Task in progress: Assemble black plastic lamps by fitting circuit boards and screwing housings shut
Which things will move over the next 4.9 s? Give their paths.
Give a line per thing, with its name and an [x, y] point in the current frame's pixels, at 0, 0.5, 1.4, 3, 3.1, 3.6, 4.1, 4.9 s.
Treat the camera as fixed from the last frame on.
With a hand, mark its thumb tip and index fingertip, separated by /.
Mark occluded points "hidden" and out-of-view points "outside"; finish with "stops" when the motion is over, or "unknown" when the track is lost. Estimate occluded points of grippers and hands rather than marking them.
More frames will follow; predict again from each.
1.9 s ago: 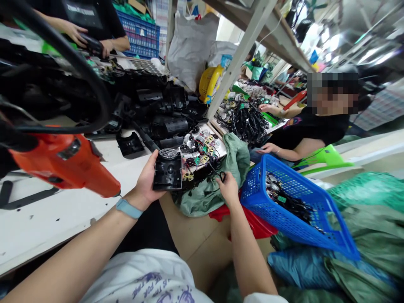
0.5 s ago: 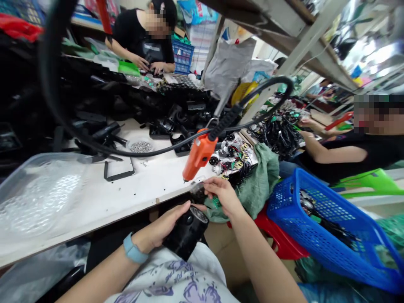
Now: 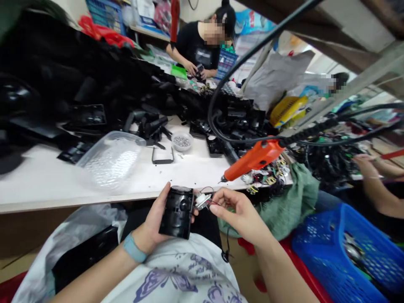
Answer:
black lamp housing half with lens: [177, 212] [167, 209] [160, 209] [164, 202] [164, 202] [165, 201] [165, 202] [159, 198]
wired circuit board with LED reflector: [203, 200] [180, 179] [159, 208] [165, 193] [165, 193] [165, 194] [166, 197] [161, 198]
left hand: [174, 184]/[195, 193] [152, 186]/[170, 180] [152, 185]/[168, 196] [164, 182]/[166, 183] [164, 182]/[167, 184] [164, 183]/[166, 183] [165, 186]/[166, 188] [158, 186]/[164, 186]
right hand: [209, 205]/[215, 209] [183, 180]/[188, 184] [172, 204]/[169, 209] [175, 188]/[176, 193] [176, 188]/[177, 193] [175, 190]/[177, 195] [175, 193]/[177, 199] [174, 194]/[175, 190]

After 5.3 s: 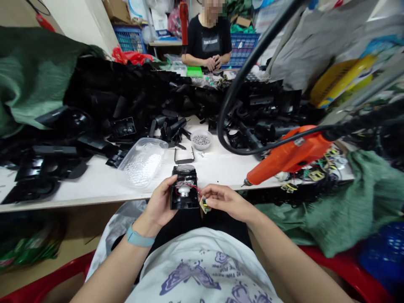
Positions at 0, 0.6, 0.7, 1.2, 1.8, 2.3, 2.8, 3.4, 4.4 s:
black lamp housing half with lens: [184, 189] [186, 187] [187, 188] [187, 184] [187, 181] [189, 180] [180, 173] stops
wired circuit board with LED reflector: [188, 191] [188, 187] [187, 190] [187, 188] [187, 186] [187, 186] [180, 179] [184, 177] [181, 180]
left hand: [179, 175]/[189, 176] [183, 170]/[190, 178] [182, 169]/[190, 178] [182, 168]/[189, 177] [183, 166]/[191, 175] [180, 166]/[190, 174] [180, 189]/[181, 163] [187, 190]/[176, 152] [181, 194]/[184, 167]
right hand: [207, 199]/[201, 195] [198, 197]/[185, 190] [199, 198]/[188, 186] [199, 194]/[188, 183] [197, 194]/[190, 182] [196, 195]/[187, 183] [199, 199]/[196, 181] [201, 187]/[197, 193] [193, 197]/[194, 207]

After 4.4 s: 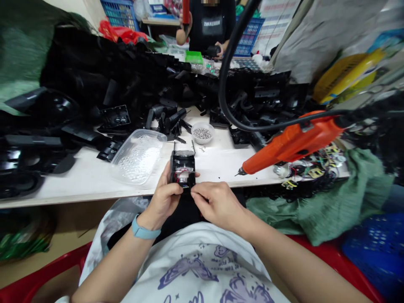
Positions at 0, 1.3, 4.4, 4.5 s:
black lamp housing half with lens: [183, 170] [194, 226] [177, 188] [179, 189]
wired circuit board with LED reflector: [183, 178] [195, 222] [177, 192] [179, 192]
black lamp housing cover half: hidden hidden [265, 180] [280, 245]
left hand: [184, 192]/[185, 163] [203, 218]/[206, 215] [174, 187]/[182, 183] [177, 187]/[184, 184]
right hand: [196, 195]/[197, 205] [210, 210]/[208, 214] [252, 192]/[254, 176] [277, 280]/[251, 207]

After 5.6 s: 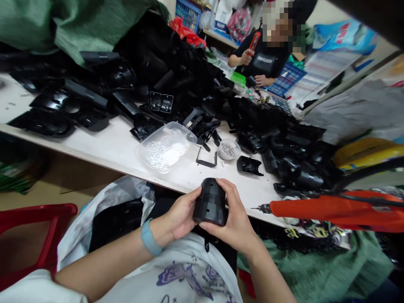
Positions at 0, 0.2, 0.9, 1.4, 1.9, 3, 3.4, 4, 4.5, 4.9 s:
black lamp housing half with lens: [207, 206] [208, 206] [199, 187] [206, 187] [199, 199] [209, 199] [215, 205] [222, 223] [216, 223] [216, 221]
black lamp housing cover half: [213, 202] [213, 201] [198, 182] [205, 182] [202, 197] [211, 196] [218, 206] [222, 218] [216, 219] [215, 217]
left hand: [203, 187]/[213, 191] [202, 187]/[211, 190] [196, 172]/[206, 175] [207, 175]/[210, 175] [195, 193]/[203, 166] [206, 182]/[211, 182] [230, 206]/[220, 191] [223, 240]/[224, 206] [217, 239]/[221, 201] [219, 234]/[222, 200]
right hand: [203, 221]/[216, 181] [204, 220]/[217, 181] [211, 209]/[221, 199] [217, 212]/[212, 213] [196, 215]/[211, 193] [221, 198]/[206, 198] [218, 223]/[205, 201] [253, 200]/[228, 201] [246, 199]/[222, 202] [234, 198]/[219, 201]

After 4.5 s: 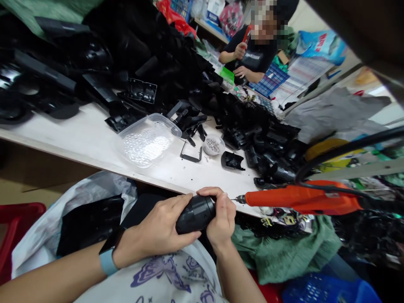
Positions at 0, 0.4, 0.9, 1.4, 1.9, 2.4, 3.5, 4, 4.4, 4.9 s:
black lamp housing half with lens: [196, 217] [195, 215] [197, 209] [193, 210] [181, 204] [164, 189] [173, 193] [175, 195] [180, 201] [182, 201]
black lamp housing cover half: [196, 213] [195, 211] [197, 205] [196, 213] [184, 208] [167, 192] [176, 196] [179, 196] [182, 200] [185, 200]
orange electric screwdriver: [303, 199] [303, 199] [303, 199] [303, 199] [306, 200] [229, 148] [273, 156] [276, 160] [280, 178] [285, 180]
left hand: [197, 232]/[202, 195] [199, 228]/[202, 194] [194, 217]/[198, 193] [189, 233]/[197, 199] [188, 216]/[189, 200] [172, 189]/[173, 184] [183, 191]/[178, 182] [181, 190]/[185, 191] [177, 187]/[195, 197] [179, 188]/[198, 199]
right hand: [225, 193]/[203, 196] [213, 192]/[199, 195] [192, 201]/[199, 188] [184, 224]/[197, 193] [257, 201]/[276, 192] [214, 141]/[213, 145] [256, 152]/[238, 155] [257, 159]/[239, 159] [267, 178]/[247, 171] [277, 181]/[253, 173]

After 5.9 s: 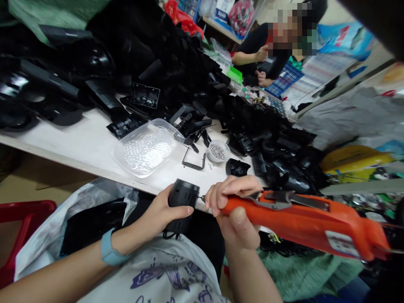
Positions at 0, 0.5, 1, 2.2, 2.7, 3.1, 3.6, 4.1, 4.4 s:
black lamp housing half with lens: [181, 206] [190, 213] [187, 190] [190, 196] [193, 198] [195, 199] [182, 185] stops
black lamp housing cover half: [184, 207] [193, 213] [190, 191] [191, 196] [195, 197] [197, 198] [184, 185] stops
orange electric screwdriver: [297, 220] [285, 250] [263, 167] [263, 180] [266, 224] [275, 215] [232, 143] [252, 144] [235, 144]
left hand: [193, 207]/[190, 195] [201, 216]/[196, 201] [197, 185]/[194, 180] [196, 183]/[199, 183] [202, 185]/[200, 189] [202, 183]/[202, 187] [186, 171]/[187, 178] stops
right hand: [236, 213]/[230, 196] [235, 239]/[230, 221] [247, 157]/[244, 158] [263, 184]/[237, 180] [249, 216]/[229, 229] [242, 212]/[228, 221] [212, 139]/[214, 141] [230, 139]/[227, 141] [218, 139]/[219, 142]

